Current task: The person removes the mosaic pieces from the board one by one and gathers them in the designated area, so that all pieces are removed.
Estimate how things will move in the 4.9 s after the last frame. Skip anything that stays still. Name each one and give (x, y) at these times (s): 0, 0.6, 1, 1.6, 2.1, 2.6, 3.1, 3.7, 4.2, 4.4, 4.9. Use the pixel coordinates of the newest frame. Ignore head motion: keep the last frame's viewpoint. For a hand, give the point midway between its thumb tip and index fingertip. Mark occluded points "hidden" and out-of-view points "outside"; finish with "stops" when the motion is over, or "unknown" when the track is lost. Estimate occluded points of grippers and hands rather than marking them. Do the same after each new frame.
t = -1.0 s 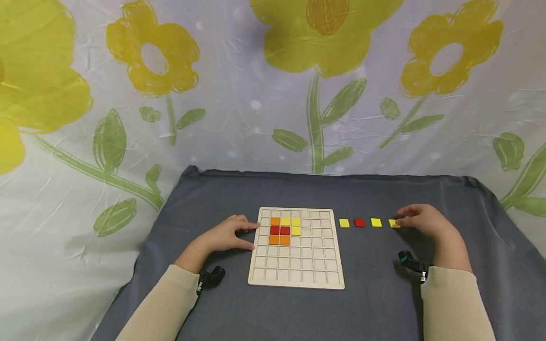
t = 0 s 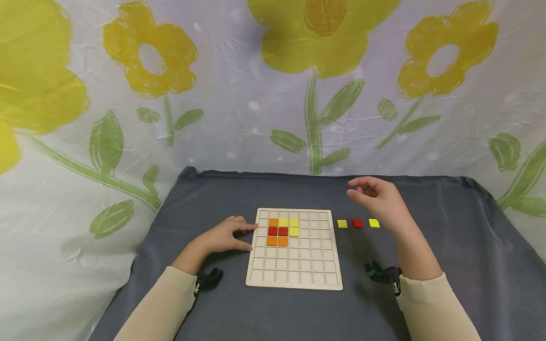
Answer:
yellow square tile: (293, 231) (293, 231) (293, 231) (293, 231) (293, 230) (293, 230) (293, 226) (312, 223) (339, 223) (344, 225) (346, 235)
right hand: (340, 190) (303, 207) (289, 224) (291, 231) (289, 231) (290, 232) (290, 227) (309, 225) (334, 226) (341, 228) (342, 234)

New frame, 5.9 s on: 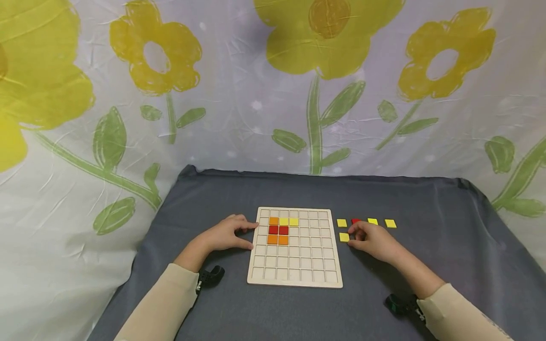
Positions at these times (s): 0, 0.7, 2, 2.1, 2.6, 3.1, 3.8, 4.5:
right hand: (341, 237) (334, 215) (291, 218) (290, 220) stops

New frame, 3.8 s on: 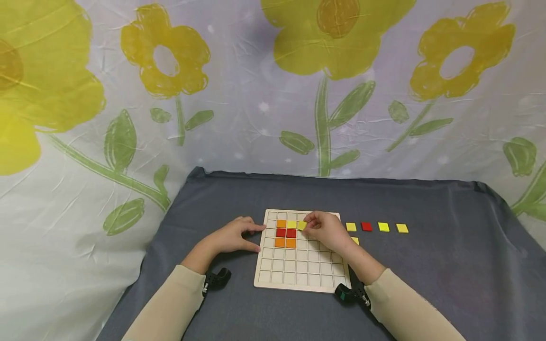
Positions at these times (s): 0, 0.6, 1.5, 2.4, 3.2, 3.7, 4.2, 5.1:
yellow square tile: (302, 225) (303, 225) (311, 220) (347, 223) (372, 232) (370, 241) stops
right hand: (297, 226) (297, 225) (307, 219) (342, 222) (366, 232) (365, 239) (365, 240) (358, 224)

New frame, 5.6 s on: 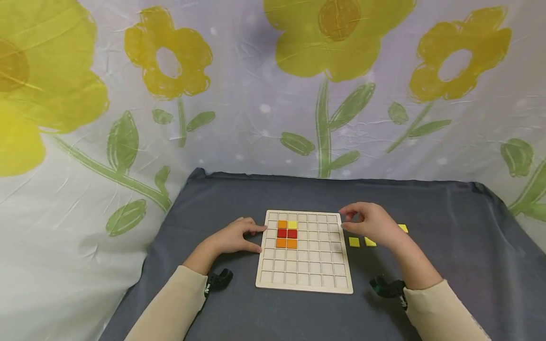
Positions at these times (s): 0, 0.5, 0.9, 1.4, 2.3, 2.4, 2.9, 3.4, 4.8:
orange square tile: (292, 243) (292, 243) (292, 243) (291, 243) (290, 242) (289, 241) (288, 241) (292, 234) (356, 226)
right hand: (332, 219) (300, 225) (287, 235) (288, 244) (285, 242) (284, 241) (281, 239) (287, 233) (351, 223)

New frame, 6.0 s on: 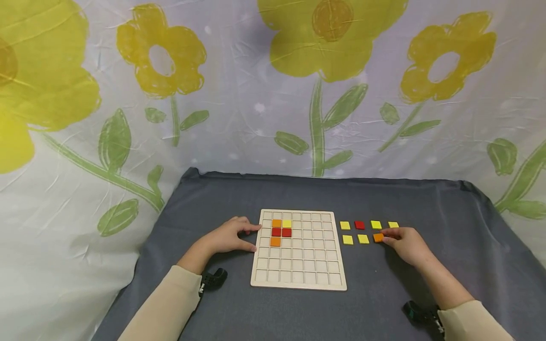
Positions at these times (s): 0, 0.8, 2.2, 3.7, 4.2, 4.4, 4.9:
right hand: (373, 234) (369, 227) (295, 219) (281, 230) stops

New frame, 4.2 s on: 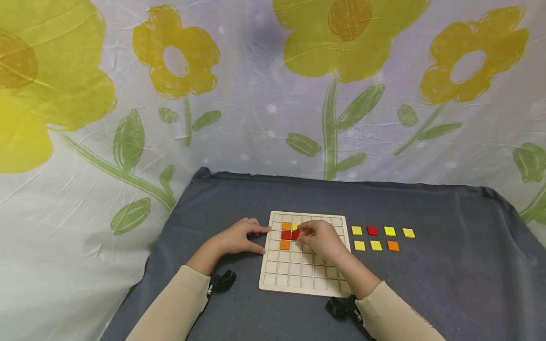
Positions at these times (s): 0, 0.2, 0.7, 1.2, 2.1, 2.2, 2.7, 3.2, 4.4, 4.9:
red square tile: (295, 234) (296, 235) (297, 232) (311, 230) (367, 224) (374, 224) (404, 230) (413, 236) (413, 247) (413, 247)
right hand: (290, 233) (290, 234) (294, 232) (308, 230) (363, 222) (368, 222) (399, 227) (407, 235) (408, 247) (409, 236)

